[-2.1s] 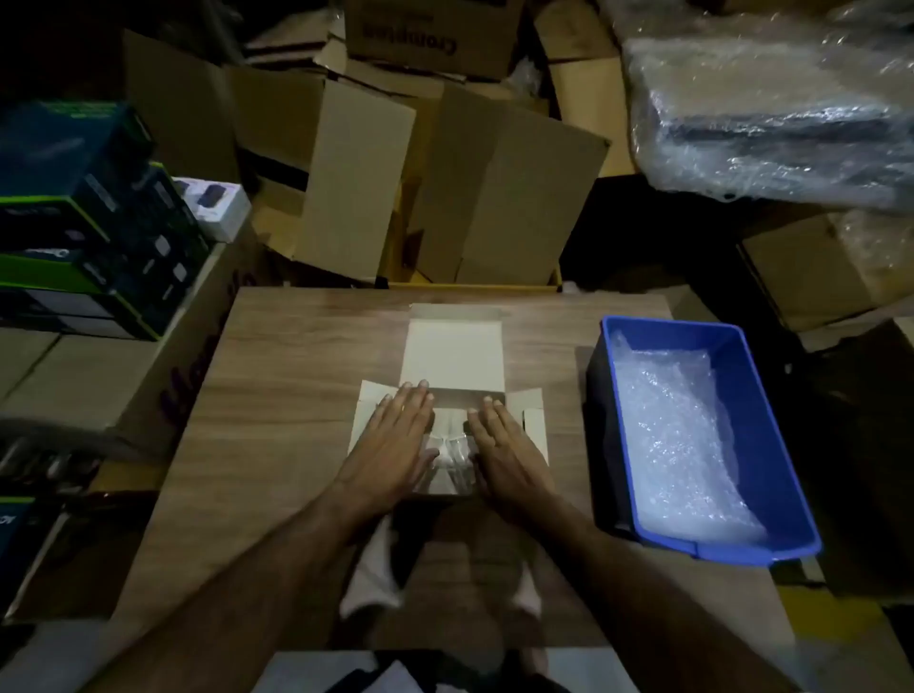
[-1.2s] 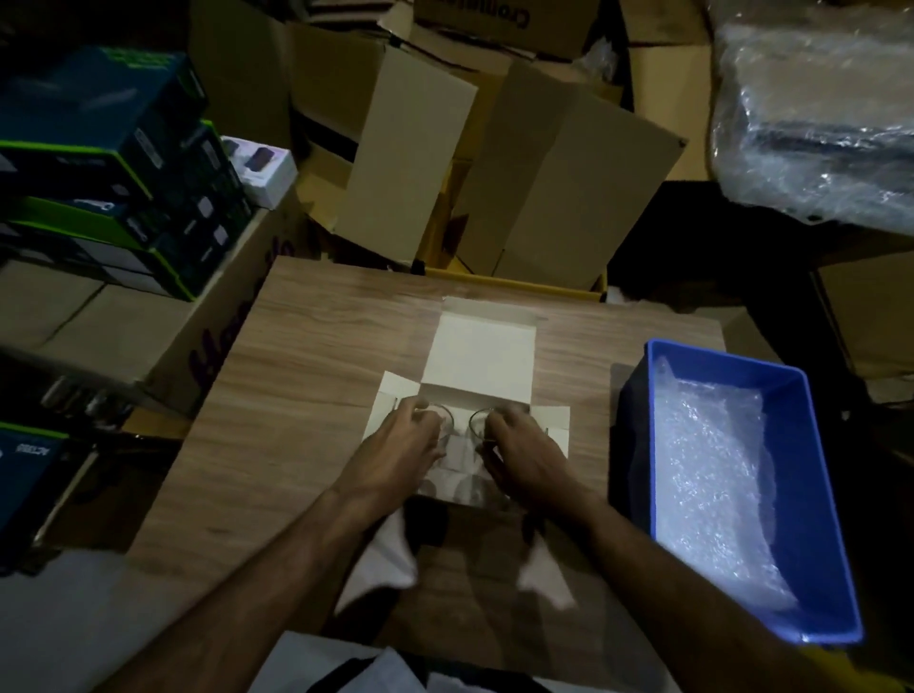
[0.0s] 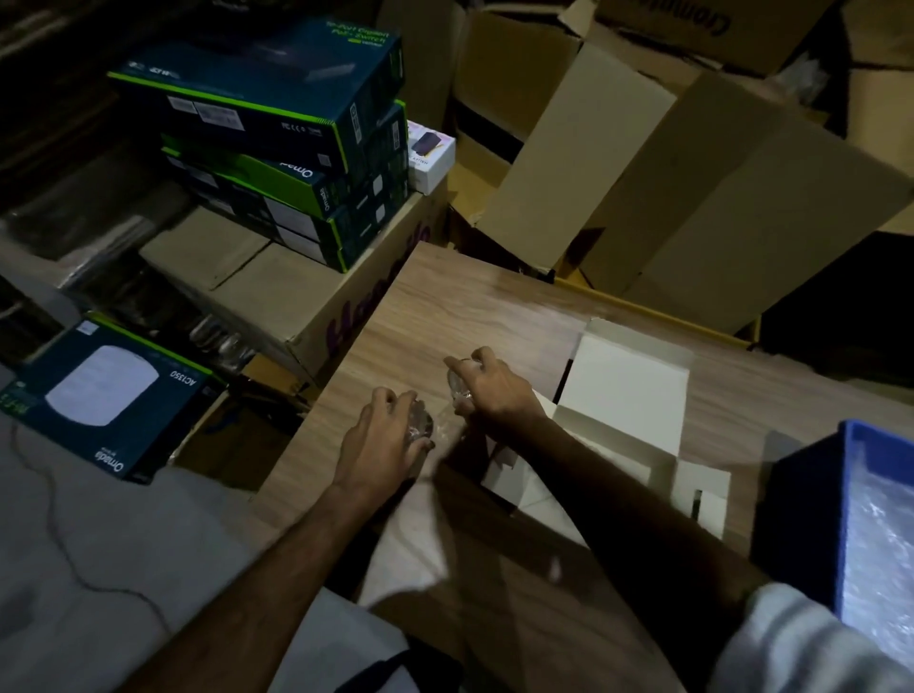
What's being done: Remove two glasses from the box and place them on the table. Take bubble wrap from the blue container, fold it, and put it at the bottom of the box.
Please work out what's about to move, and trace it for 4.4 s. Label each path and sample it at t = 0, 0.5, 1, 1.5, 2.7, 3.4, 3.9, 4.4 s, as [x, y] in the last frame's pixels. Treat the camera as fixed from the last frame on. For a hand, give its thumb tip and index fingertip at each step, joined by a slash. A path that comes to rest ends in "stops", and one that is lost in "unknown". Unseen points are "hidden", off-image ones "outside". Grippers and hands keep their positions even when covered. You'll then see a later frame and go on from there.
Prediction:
bubble wrap sheet: [878, 557] [878, 557] [878, 557] [862, 579] outside outside [737, 480] [692, 511]
left hand: [432, 441]/[413, 392] [575, 454]/[571, 400] [852, 588]/[847, 523] [874, 592]/[884, 528] outside outside/[805, 455] [742, 440]/[695, 401] [633, 458]/[600, 363]
right hand: [456, 401]/[450, 355] [619, 462]/[639, 408] [902, 633]/outside [858, 675]/[856, 622] outside outside outside [861, 571]/[862, 505]

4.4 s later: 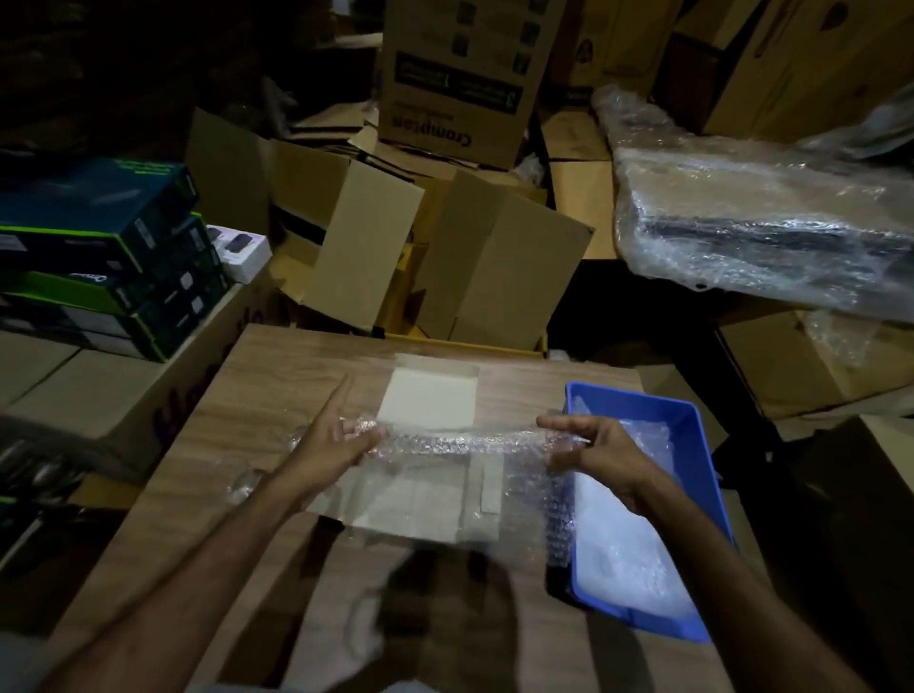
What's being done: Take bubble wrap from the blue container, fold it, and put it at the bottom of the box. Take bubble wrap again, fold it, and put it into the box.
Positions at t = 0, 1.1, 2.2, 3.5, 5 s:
bubble wrap sheet: [460, 472] [461, 468] [417, 491] [405, 507] [420, 510]
left hand: [388, 436]/[360, 375] [439, 450]/[447, 451] [389, 487]/[376, 445] [391, 507]/[386, 488] [609, 515]/[596, 467]
right hand: [545, 468]/[536, 424] [555, 392]/[491, 409] [440, 464]/[462, 450] [431, 520]/[430, 504] [622, 561]/[644, 508]

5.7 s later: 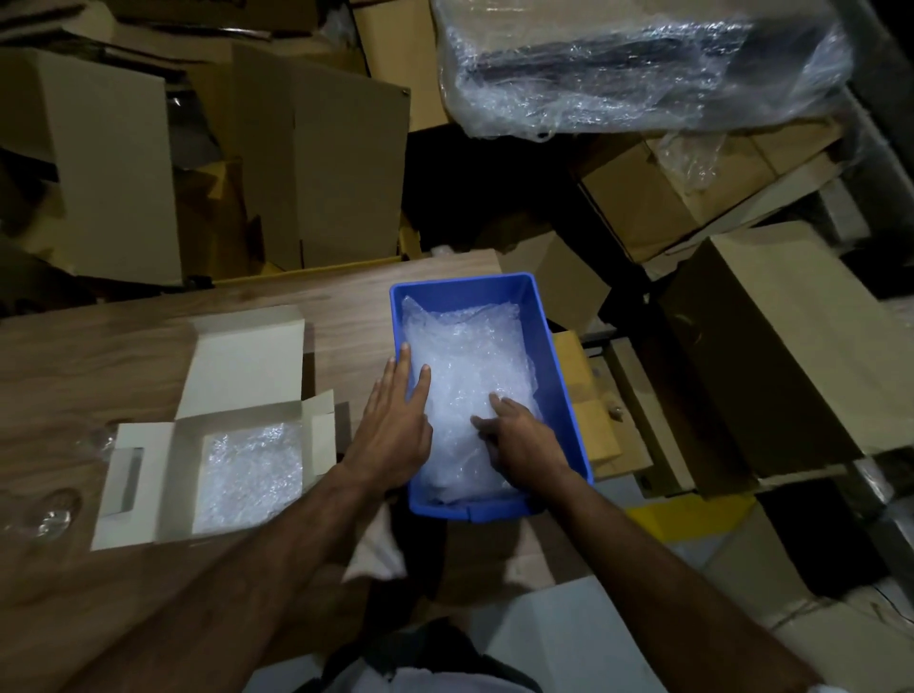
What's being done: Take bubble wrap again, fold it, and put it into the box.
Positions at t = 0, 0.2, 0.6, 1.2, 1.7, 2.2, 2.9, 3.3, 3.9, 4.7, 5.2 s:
bubble wrap sheet: [468, 393] [468, 394] [468, 399] [430, 399] [268, 430] [241, 486] [182, 472] [182, 474] [190, 477] [233, 468] [233, 467]
left hand: [425, 414]/[423, 356] [427, 414]/[424, 355] [434, 412]/[435, 352] [363, 378]/[376, 349] [185, 385]/[198, 393] [135, 411]/[161, 438] [128, 483]/[107, 393] [119, 527]/[139, 455] [132, 476]/[118, 429] [229, 496]/[200, 431] [200, 489]/[215, 470]
right hand: [484, 430]/[471, 413] [487, 430]/[476, 409] [500, 415]/[489, 390] [463, 408]/[454, 359] [260, 362]/[284, 378] [226, 430]/[248, 420] [233, 468]/[244, 395] [244, 461]/[253, 406] [231, 424]/[271, 402] [283, 472]/[272, 435] [271, 477]/[270, 469]

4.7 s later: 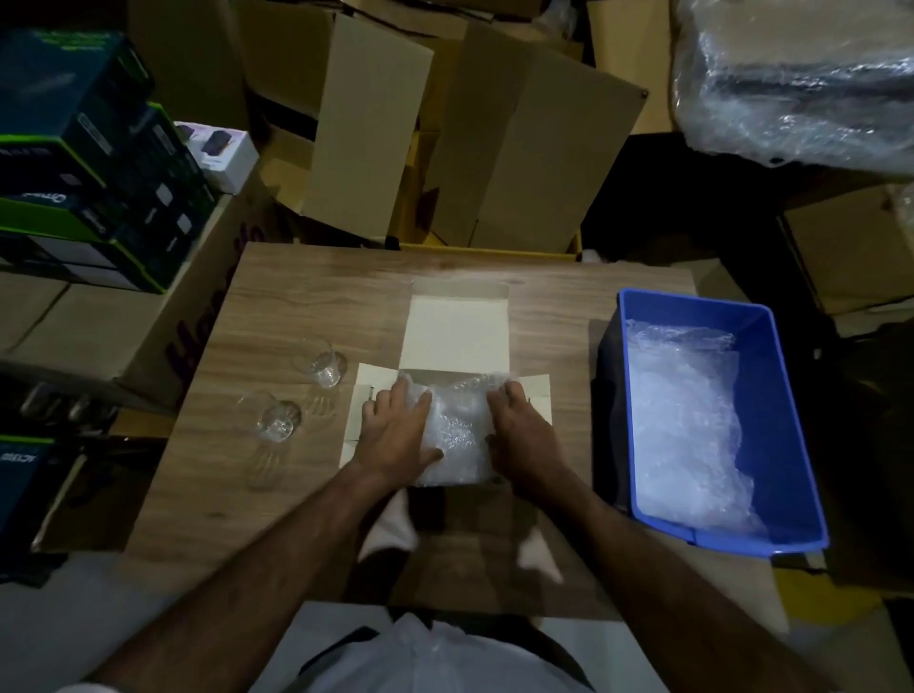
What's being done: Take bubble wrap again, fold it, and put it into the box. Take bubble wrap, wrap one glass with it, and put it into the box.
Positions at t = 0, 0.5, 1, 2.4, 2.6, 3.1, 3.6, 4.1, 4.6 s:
bubble wrap sheet: [685, 426] [685, 426] [685, 426] [685, 426] [685, 426] [680, 418] [712, 432] [665, 410] [545, 383]
left hand: [444, 450]/[425, 384] [421, 437]/[430, 422] [440, 435]/[440, 401] [630, 426]/[621, 379] [670, 432]/[656, 383] [634, 426]/[654, 372] [654, 464]/[670, 382] [641, 396]/[662, 365] [492, 350]/[484, 371]
right hand: [498, 442]/[491, 405] [483, 443]/[479, 434] [470, 463]/[475, 413] [654, 440]/[671, 394] [689, 473]/[705, 422] [705, 448]/[686, 425] [745, 426]/[741, 392] [730, 425]/[725, 416] [615, 333]/[600, 365]

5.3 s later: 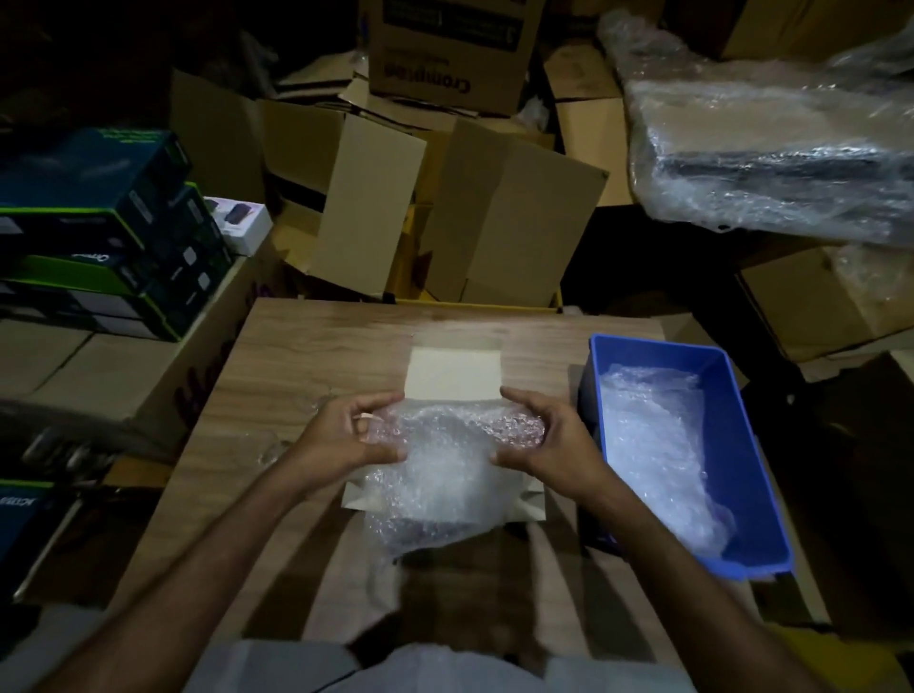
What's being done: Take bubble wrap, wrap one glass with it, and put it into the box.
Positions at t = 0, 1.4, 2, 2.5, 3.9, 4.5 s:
clear drinking glass: [323, 406] [323, 406] [323, 406] [323, 406] [323, 406] [301, 407]
bubble wrap sheet: [446, 469] [453, 441] [445, 459] [452, 468] [383, 457] [321, 396]
left hand: [404, 459]/[402, 396] [418, 438]/[395, 370] [418, 475]/[410, 447] [438, 457]/[441, 431] [346, 459]/[369, 449] [289, 410]/[275, 370]
right hand: [491, 458]/[502, 390] [490, 453]/[473, 441] [475, 463]/[469, 446] [469, 416]/[469, 408] [412, 447]/[393, 444] [347, 400]/[340, 389]

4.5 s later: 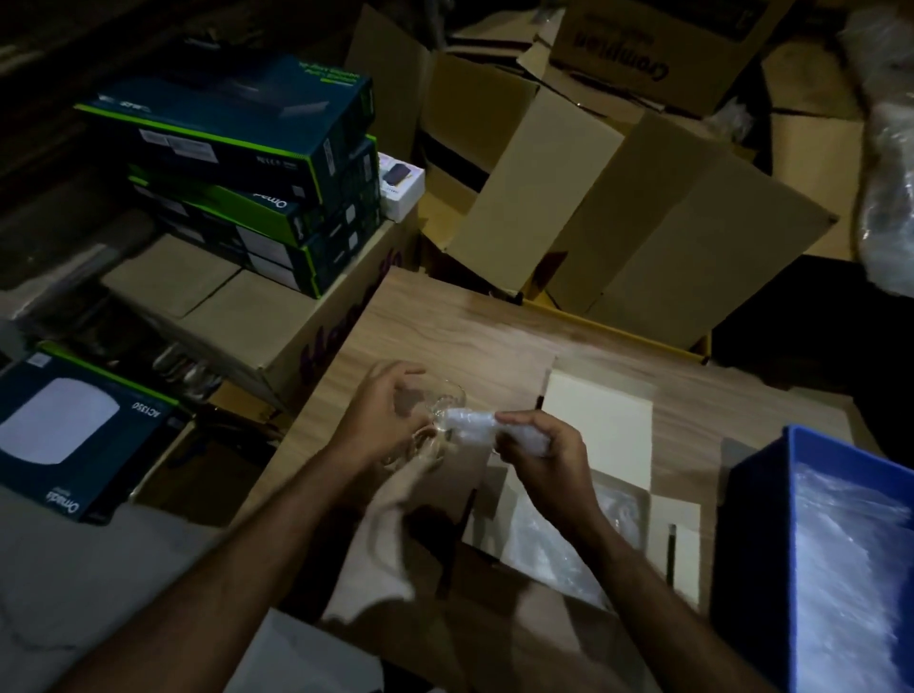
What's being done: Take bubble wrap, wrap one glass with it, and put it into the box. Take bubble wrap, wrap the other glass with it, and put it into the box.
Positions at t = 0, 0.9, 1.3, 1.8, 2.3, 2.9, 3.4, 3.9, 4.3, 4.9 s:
clear drinking glass: [424, 403] [485, 408] [562, 458] [619, 507] [612, 552] [598, 546] [651, 561] stops
bubble wrap sheet: [486, 427] [515, 411] [581, 459] [631, 509] [616, 547] [600, 544] [610, 541] [621, 537] stops
bubble wrap sheet: [854, 586] [854, 586] [854, 586] [854, 586] [854, 586] [854, 586] [854, 586] [854, 586] [822, 592] [832, 597]
left hand: [430, 419]/[426, 370] [502, 436]/[501, 378] [590, 497]/[580, 437] [639, 556]/[623, 492] [581, 540]/[588, 492] [535, 557]/[538, 489] [652, 553]/[660, 490] [848, 630]/[834, 560] [811, 603]/[823, 544] [805, 599]/[831, 541]
right hand: [503, 432]/[498, 417] [539, 425]/[515, 408] [593, 471]/[595, 467] [663, 548]/[634, 521] [632, 538]/[617, 536] [614, 538]/[607, 516] [713, 555]/[733, 509] [832, 672]/[872, 611] [815, 632]/[792, 604] [823, 630]/[801, 614]

